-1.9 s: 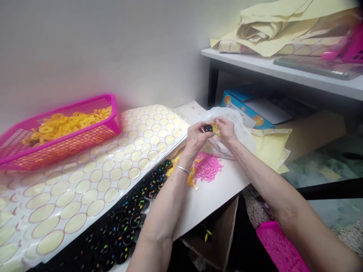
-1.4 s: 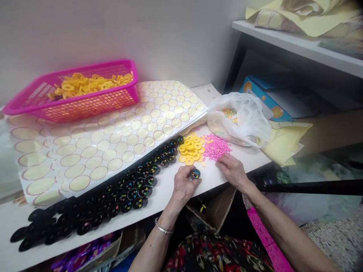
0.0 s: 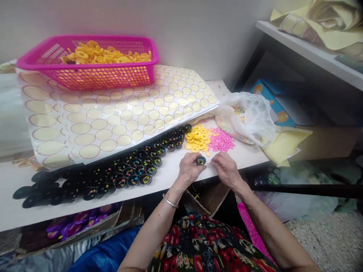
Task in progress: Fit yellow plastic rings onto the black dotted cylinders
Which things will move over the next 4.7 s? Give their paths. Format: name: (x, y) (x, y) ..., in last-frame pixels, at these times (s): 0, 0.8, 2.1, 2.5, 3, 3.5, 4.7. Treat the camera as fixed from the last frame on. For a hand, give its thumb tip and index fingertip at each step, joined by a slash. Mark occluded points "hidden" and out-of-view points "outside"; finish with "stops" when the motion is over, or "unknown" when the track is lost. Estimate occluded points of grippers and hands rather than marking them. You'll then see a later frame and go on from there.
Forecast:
left hand: (205, 165)/(203, 158) (205, 165)/(203, 159) (209, 162)/(215, 156) (203, 161)/(209, 154) (203, 161)/(208, 154) (204, 160)/(203, 152) (203, 161)/(201, 153)
right hand: (213, 162)/(210, 164) (203, 157)/(201, 159) unknown

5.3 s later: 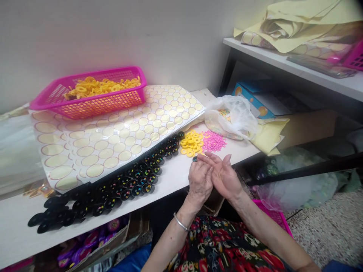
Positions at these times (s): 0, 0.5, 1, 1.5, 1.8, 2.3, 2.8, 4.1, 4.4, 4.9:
yellow plastic ring: hidden hidden hidden hidden hidden hidden (191, 139) (197, 163) (197, 159) (197, 160)
small pink plastic piece: hidden (203, 170) (203, 166) hidden hidden hidden (196, 161) hidden hidden hidden
left hand: (211, 169)/(214, 173) (206, 171)/(206, 174) (200, 169)/(200, 167) (197, 166)/(197, 162) (197, 166)/(197, 162) (197, 165)/(198, 161) (199, 166)/(196, 160) (196, 160)/(194, 162) (195, 157)/(193, 157) (195, 156)/(194, 159)
right hand: (228, 155)/(208, 154) (208, 174)/(203, 173) (206, 166)/(202, 168) (198, 159)/(196, 163) (198, 160)/(197, 164) (198, 160)/(196, 162) (192, 143)/(188, 141) (197, 168)/(194, 161) (196, 163)/(193, 160) (196, 164)/(195, 162)

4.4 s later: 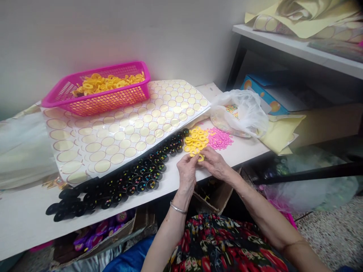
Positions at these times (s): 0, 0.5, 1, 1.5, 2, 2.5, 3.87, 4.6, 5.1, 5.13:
black dotted cylinder: (201, 159) (202, 160) (201, 162) (200, 161) (208, 169) (219, 191) hidden hidden hidden hidden
yellow plastic ring: (201, 157) (202, 158) (201, 159) (200, 159) (209, 167) (219, 189) (218, 191) hidden hidden hidden
black dotted cylinder: (185, 132) (185, 132) (185, 132) (185, 132) (185, 132) (185, 132) (185, 132) (185, 132) (189, 141) (190, 142)
small pink plastic piece: hidden hidden hidden hidden (209, 167) (219, 189) hidden hidden hidden hidden
left hand: (200, 155)/(198, 155) (200, 154)/(199, 156) (201, 153)/(200, 159) (200, 152)/(198, 159) (216, 173)/(210, 167) (223, 200)/(224, 182) (223, 203)/(224, 192) (187, 142)/(189, 142) (189, 133)/(191, 133) (189, 132)/(191, 132)
right hand: (200, 161)/(198, 158) (201, 162)/(199, 160) (202, 152)/(200, 156) (201, 152)/(200, 156) (213, 163)/(212, 165) (222, 179)/(209, 182) (220, 202)/(206, 187) (215, 182)/(209, 180) (212, 154)/(211, 155) (211, 151)/(210, 152)

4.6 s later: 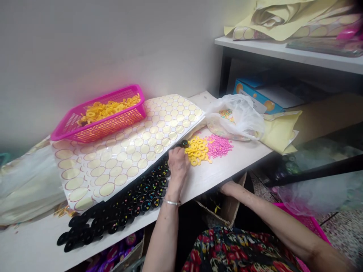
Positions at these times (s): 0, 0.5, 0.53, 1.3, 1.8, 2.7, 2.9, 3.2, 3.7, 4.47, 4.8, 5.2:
black dotted cylinder: (184, 144) (189, 153) (190, 154) (198, 169) (198, 170) stops
yellow plastic ring: hidden hidden hidden hidden hidden hidden hidden hidden hidden (205, 156) (198, 170) (198, 170)
left hand: (186, 154)/(188, 153) (187, 144)/(189, 144) (187, 144)/(189, 143) (203, 174)/(200, 166) (203, 175)/(200, 166) (205, 174)/(203, 169) (204, 174)/(204, 169) (203, 175)/(203, 170) (204, 176)/(201, 168) (199, 178)/(198, 167) (185, 174)/(186, 170) (193, 169)/(195, 168)
right hand: (221, 191)/(215, 189) (212, 163)/(212, 164) (211, 160)/(211, 161) (206, 160)/(204, 160) (222, 155)/(219, 156) (204, 168)/(202, 170) (200, 169)/(199, 172) (200, 171)/(198, 172) (210, 158)/(210, 158) (204, 160)/(203, 154) (199, 174)/(195, 167) (198, 174)/(195, 167)

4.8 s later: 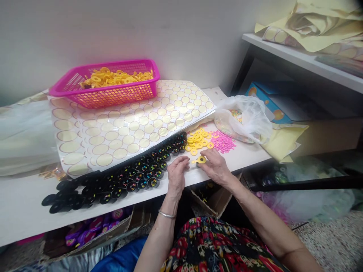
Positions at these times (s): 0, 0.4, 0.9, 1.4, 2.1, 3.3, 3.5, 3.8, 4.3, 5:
black dotted cylinder: (201, 162) (200, 162) (201, 162) (201, 162) (200, 165) (207, 181) (212, 187) (215, 197) hidden hidden
yellow plastic ring: (201, 159) (200, 160) (201, 160) (201, 160) (201, 163) (207, 178) (213, 186) (217, 195) (221, 199) (217, 193)
small pink plastic piece: hidden hidden hidden hidden hidden (208, 178) (213, 186) (218, 196) hidden hidden
left hand: (187, 161)/(187, 158) (196, 158)/(197, 157) (199, 158)/(201, 160) (198, 157)/(199, 157) (199, 157)/(200, 160) (215, 182)/(211, 172) (221, 196)/(217, 189) (217, 205)/(218, 200) (221, 204)/(226, 203) (209, 201)/(223, 188)
right hand: (201, 163)/(199, 156) (200, 163)/(198, 157) (199, 163)/(197, 158) (199, 162)/(197, 156) (201, 157)/(197, 158) (215, 175)/(215, 176) (215, 169)/(211, 178) (220, 189)/(207, 187) (224, 208)/(212, 187) (216, 200)/(211, 189)

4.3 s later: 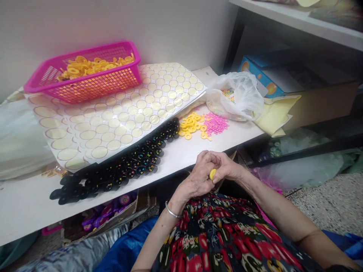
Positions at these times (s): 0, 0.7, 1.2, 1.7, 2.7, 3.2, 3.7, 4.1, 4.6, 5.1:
left hand: (214, 179)/(218, 177) (203, 179)/(215, 166) (194, 138)/(198, 136) (174, 125)/(173, 126) (198, 143)/(199, 139) (203, 147)/(200, 143) stops

